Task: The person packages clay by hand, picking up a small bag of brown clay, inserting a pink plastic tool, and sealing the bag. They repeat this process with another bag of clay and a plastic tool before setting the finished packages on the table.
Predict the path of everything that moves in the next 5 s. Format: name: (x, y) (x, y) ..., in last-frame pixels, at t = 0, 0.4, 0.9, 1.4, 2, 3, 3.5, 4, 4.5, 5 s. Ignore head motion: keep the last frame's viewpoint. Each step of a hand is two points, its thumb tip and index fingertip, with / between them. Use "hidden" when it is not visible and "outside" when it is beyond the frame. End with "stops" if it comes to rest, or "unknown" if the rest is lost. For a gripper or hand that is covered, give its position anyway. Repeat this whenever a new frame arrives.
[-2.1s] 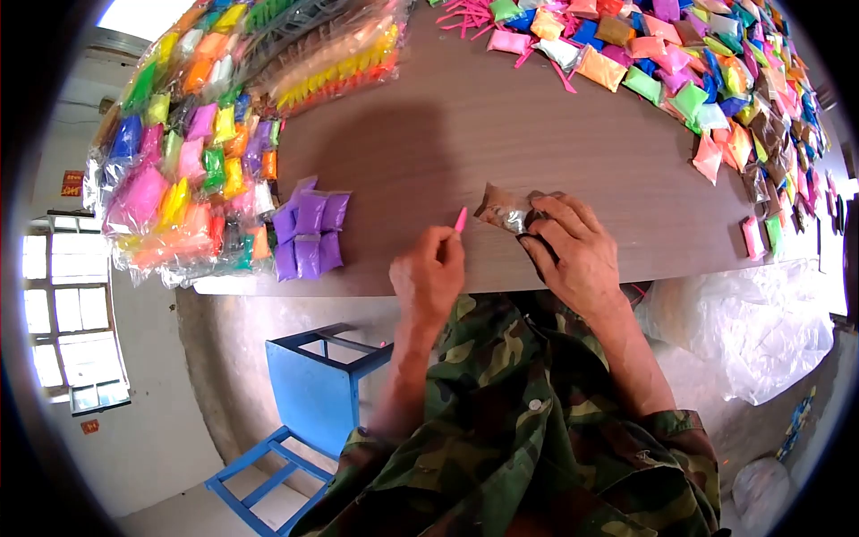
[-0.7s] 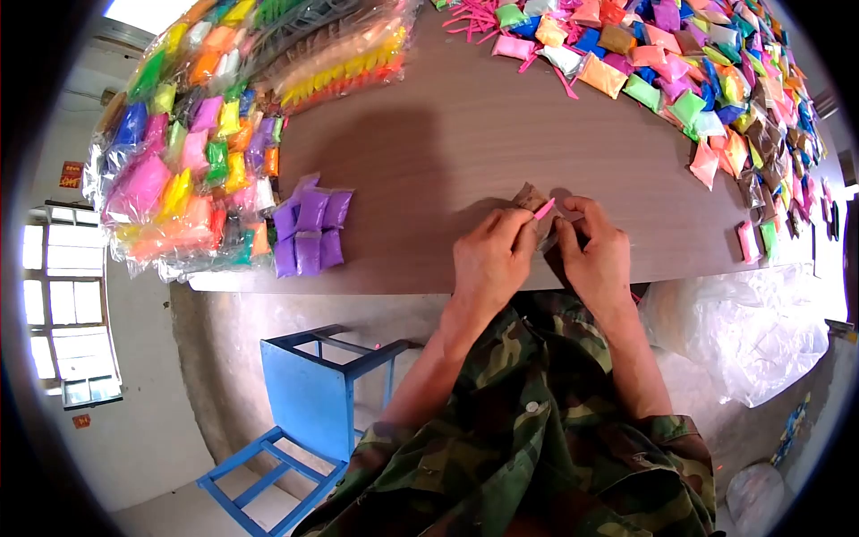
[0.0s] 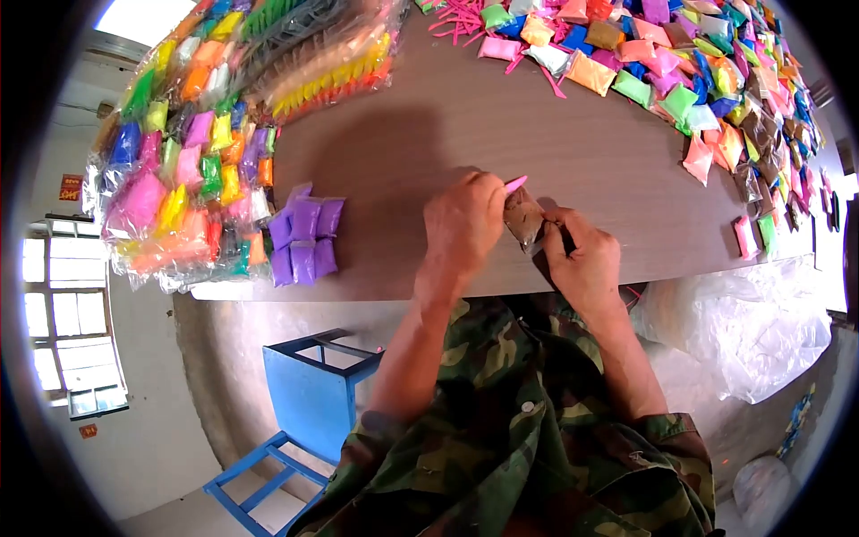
pink plastic clay tool: (514, 185) (510, 212) (480, 209) (471, 215) (496, 236) (421, 203) (423, 202) (424, 206) (423, 208) (419, 225)
small bag of brown clay: (523, 217) (524, 221) (514, 225) (510, 229) (516, 227) (446, 136) stops
small bag of brown clay: (748, 184) (748, 184) (748, 184) (748, 184) (748, 184) (748, 184) (748, 184) (748, 184) (752, 186) (560, 217)
left hand: (501, 190)/(498, 191) (497, 220)/(492, 217) (469, 223)/(465, 225) (464, 231)/(459, 233) (481, 247)/(477, 251) (415, 214)/(408, 215) (413, 217)/(410, 218) (419, 217)/(414, 218) (420, 216)/(411, 215) (567, 240)/(558, 219)
right hand: (554, 225)/(551, 217) (556, 227)/(549, 216) (546, 246)/(543, 233) (521, 244)/(526, 217) (521, 248)/(532, 215) (454, 121)/(468, 125) (448, 153)/(448, 138) (720, 185)/(724, 181) (751, 203)/(764, 200) (576, 240)/(582, 215)

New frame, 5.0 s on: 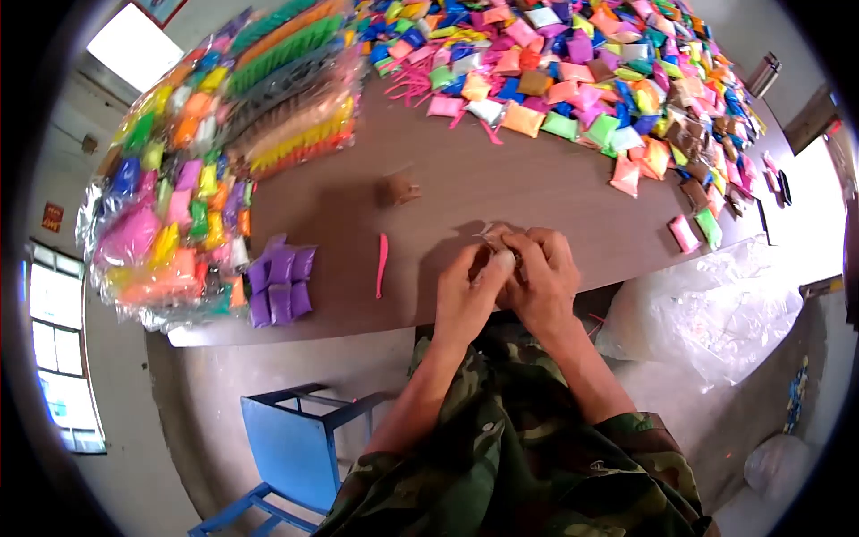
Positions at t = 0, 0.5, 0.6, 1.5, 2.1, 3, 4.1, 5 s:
small bag of brown clay: (498, 242) (470, 252) (474, 252) (479, 255) (481, 251) (482, 247) (431, 174) (426, 177)
left hand: (505, 259)/(497, 244) (460, 254)/(465, 249) (463, 258)/(466, 251) (471, 257)/(470, 257) (477, 263)/(473, 252) (473, 265)/(469, 252) (370, 280)/(360, 269) (393, 207)/(396, 186)
right hand: (512, 258)/(513, 235) (482, 255)/(482, 243) (485, 256)/(484, 246) (480, 250)/(479, 250) (485, 247)/(482, 244) (482, 247)/(483, 239) (430, 157)/(437, 149) (439, 188)/(434, 170)

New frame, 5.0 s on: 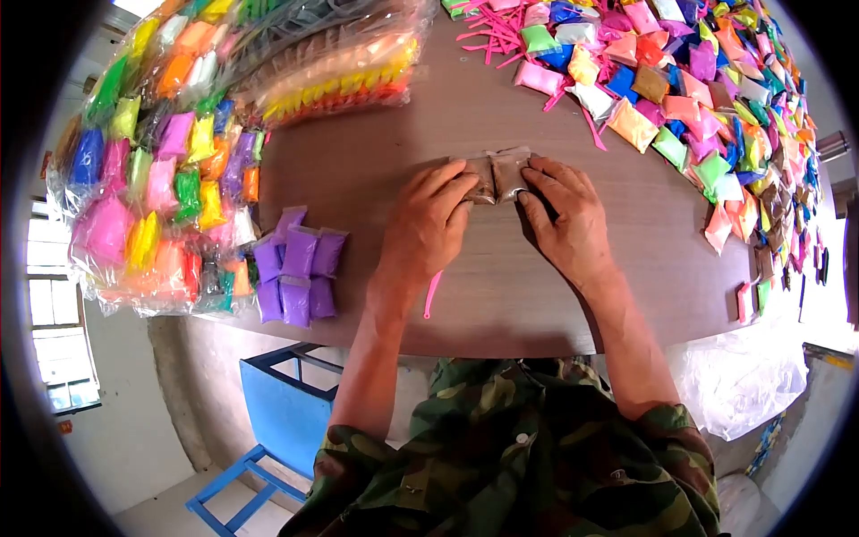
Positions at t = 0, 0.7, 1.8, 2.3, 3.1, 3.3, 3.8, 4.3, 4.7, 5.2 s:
small bag of brown clay: (510, 173) (511, 172) (580, 316) (583, 323) (583, 296) (574, 280) (575, 276) (570, 291) (568, 289) (573, 280)
left hand: (462, 207)/(471, 179) (455, 217)/(455, 185) (558, 333)/(550, 318) (566, 342)/(564, 327) (577, 297)/(574, 284) (566, 277)/(558, 275) (572, 275)/(569, 271) (570, 302)/(569, 287) (567, 297)/(563, 285) (564, 295)/(560, 288)
right hand: (530, 197)/(528, 171) (527, 202)/(521, 178) (585, 325)/(586, 304) (592, 330)/(580, 318) (601, 291)/(585, 289) (591, 275)/(580, 267) (594, 280)/(584, 276) (591, 281)/(580, 279) (583, 283)/(575, 278) (578, 284)/(573, 268)

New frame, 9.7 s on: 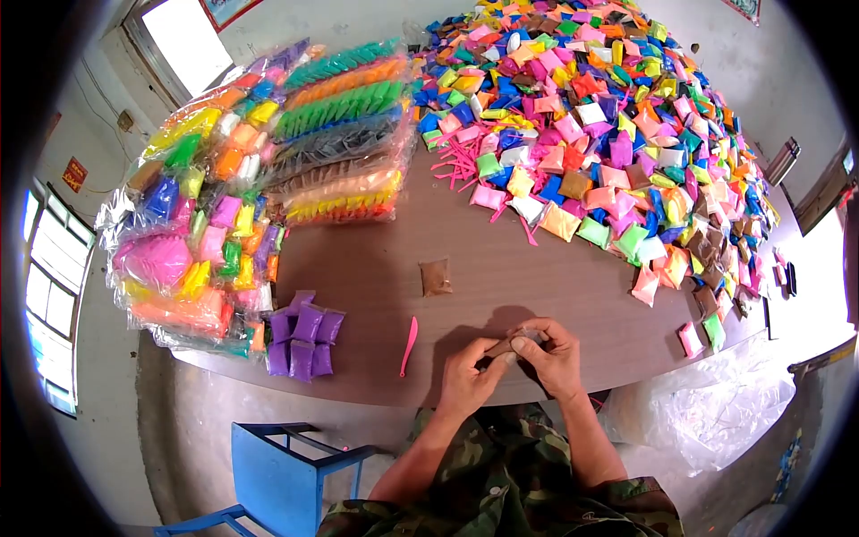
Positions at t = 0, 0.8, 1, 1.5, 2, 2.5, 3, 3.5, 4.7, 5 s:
small bag of brown clay: (515, 344) (513, 342) (509, 340) (509, 339) (509, 340) (510, 342) (506, 341) (430, 265) (435, 270) (435, 273)
left hand: (508, 356)/(501, 343) (506, 351)/(504, 340) (502, 352)/(499, 342) (500, 350)/(497, 339) (492, 341)/(494, 337) (498, 346)/(497, 340) (499, 352)/(494, 341) (426, 267)/(417, 259) (431, 287)/(429, 272) (397, 297)/(395, 286)

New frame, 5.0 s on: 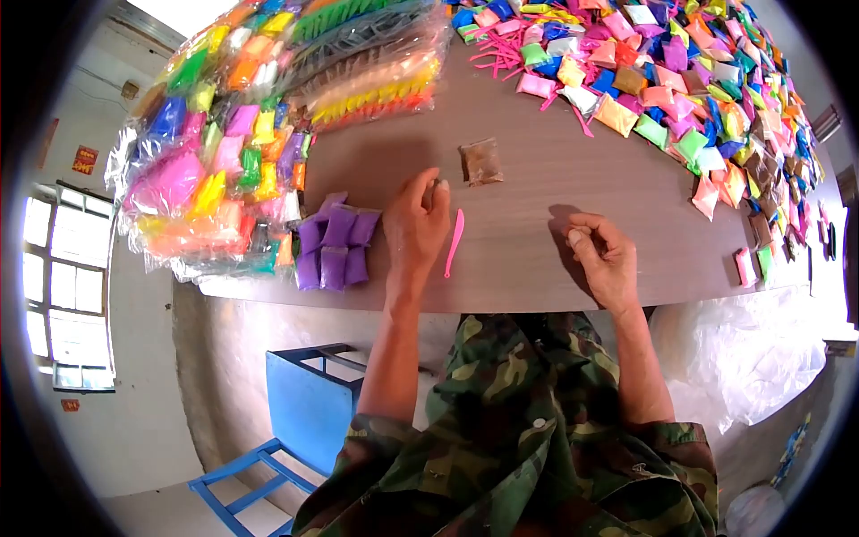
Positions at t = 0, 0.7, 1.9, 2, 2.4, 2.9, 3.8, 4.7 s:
small bag of brown clay: (761, 231) (761, 231) (762, 227) (751, 230) (645, 253) (584, 265) (582, 254) (573, 255)
left hand: (441, 186)/(437, 175) (427, 228)/(426, 220) (420, 224)/(417, 219) (416, 224)/(414, 220) (557, 258)/(550, 229) (578, 257)/(578, 250) (571, 261)/(571, 250) (573, 256)/(567, 259)
right hand: (573, 234)/(571, 223) (563, 238)/(560, 229) (764, 243)/(770, 239) (756, 249)/(761, 244) (655, 260)/(656, 243) (596, 276)/(593, 261) (600, 258)/(594, 251) (594, 260)/(596, 250)

